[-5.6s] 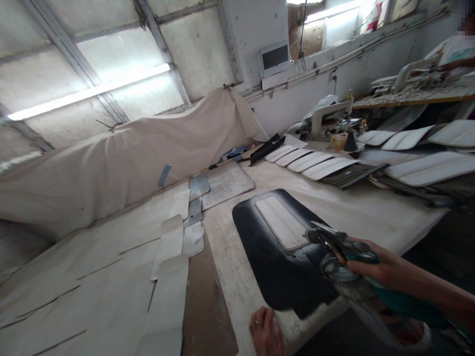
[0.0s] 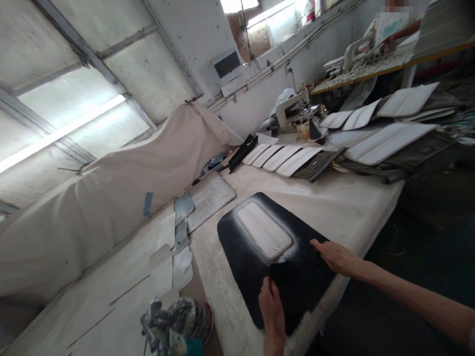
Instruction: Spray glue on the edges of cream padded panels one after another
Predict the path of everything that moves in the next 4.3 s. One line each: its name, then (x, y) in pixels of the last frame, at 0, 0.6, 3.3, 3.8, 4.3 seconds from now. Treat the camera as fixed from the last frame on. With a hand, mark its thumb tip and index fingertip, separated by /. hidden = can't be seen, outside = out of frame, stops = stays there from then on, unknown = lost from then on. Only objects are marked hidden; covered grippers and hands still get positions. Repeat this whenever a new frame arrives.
cream padded panel with dark fabric: (264, 232) (235, 229) hidden (346, 143) (358, 154)
black spray mat: (278, 262) (287, 260) (264, 220) stops
left hand: (271, 282)/(273, 276) (208, 251)/(211, 249) (243, 218)/(249, 219) (295, 183)/(314, 174) (336, 178)/(323, 174)
right hand: (326, 253)/(310, 243) (315, 236)/(305, 224) unknown

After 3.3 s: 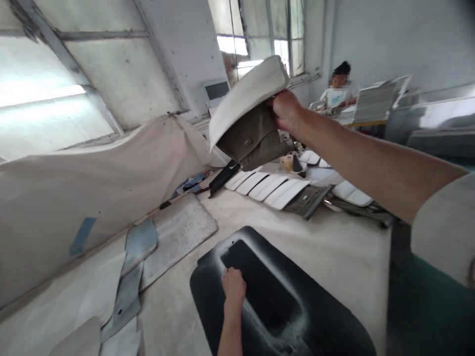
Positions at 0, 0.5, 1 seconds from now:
cream padded panel with dark fabric: hidden (370, 189) (373, 201)
left hand: (237, 277)/(244, 278) (321, 236)/(338, 223) (362, 230)/(339, 221)

